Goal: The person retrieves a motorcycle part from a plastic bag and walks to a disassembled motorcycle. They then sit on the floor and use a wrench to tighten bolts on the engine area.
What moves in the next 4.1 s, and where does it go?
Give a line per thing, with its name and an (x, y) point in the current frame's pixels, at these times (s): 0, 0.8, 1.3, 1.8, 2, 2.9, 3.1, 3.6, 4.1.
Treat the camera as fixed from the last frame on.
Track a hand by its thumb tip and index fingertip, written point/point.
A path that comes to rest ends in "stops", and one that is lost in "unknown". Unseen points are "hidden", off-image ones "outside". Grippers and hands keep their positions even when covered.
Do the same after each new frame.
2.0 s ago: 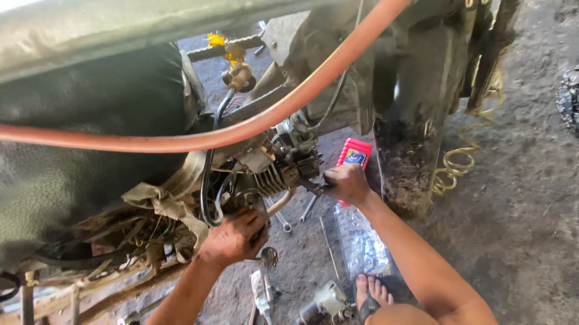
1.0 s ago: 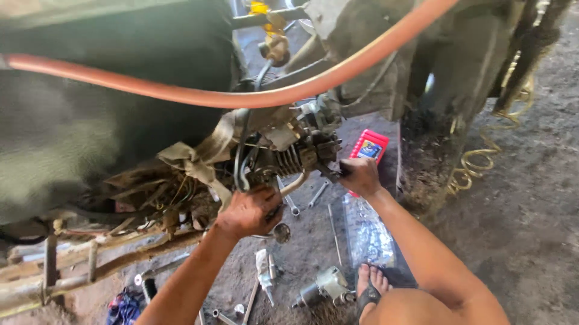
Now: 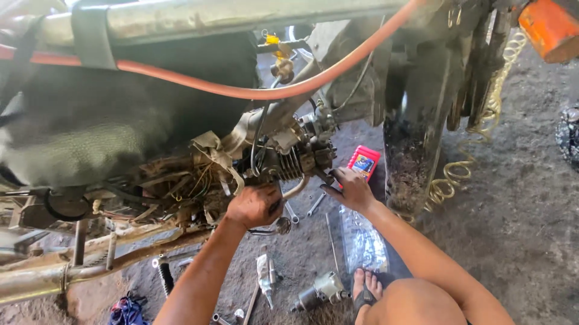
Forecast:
black spark plug cable with orange-brown cap: (267, 105) (267, 105) (291, 129) (302, 133) (311, 133) (302, 171) (343, 187) (322, 217) (305, 216)
right hand: (324, 189)/(335, 176) (320, 201)/(323, 178) (292, 97)/(291, 103) (298, 78)/(291, 81) (303, 88)/(318, 75) (321, 127)/(326, 89) (343, 181)/(368, 126) (363, 174)/(356, 180) (325, 176)/(323, 183)

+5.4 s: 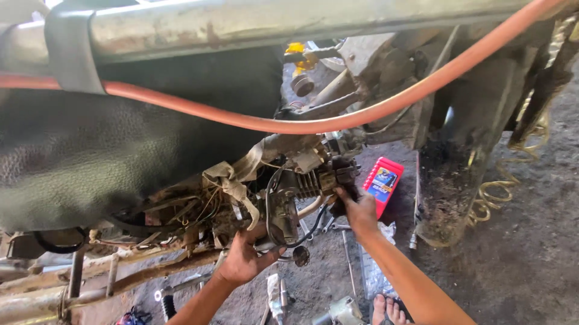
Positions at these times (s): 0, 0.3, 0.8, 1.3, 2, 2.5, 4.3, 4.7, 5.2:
black spark plug cable with orange-brown cap: (299, 241) (294, 227) (272, 177) (272, 177) (272, 177) (272, 177) (272, 177) (272, 177) hidden
dark blue floral rag: (134, 318) (134, 318) (134, 318) (134, 318) (134, 318) (134, 318) outside outside outside
left hand: (283, 250)/(284, 235) (271, 234)/(270, 222) (262, 201)/(259, 183) (269, 197)/(262, 178) (268, 199)/(261, 174) (231, 217)/(229, 194) outside outside outside
right hand: (339, 189)/(337, 188) (343, 190)/(341, 191) (301, 216)/(304, 203) (302, 215)/(303, 200) (299, 208)/(303, 195) (357, 241)/(363, 228) (294, 312)/(290, 310) outside outside

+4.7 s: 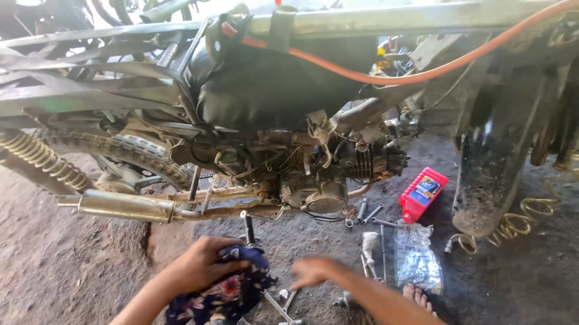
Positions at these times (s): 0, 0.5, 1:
dark blue floral rag: (226, 287) (243, 205) (273, 199)
left hand: (243, 267)/(246, 250) (219, 212)/(220, 170) (281, 214)/(260, 176)
right hand: (293, 290)/(297, 278) (227, 240)/(223, 244) (255, 206)/(256, 200)

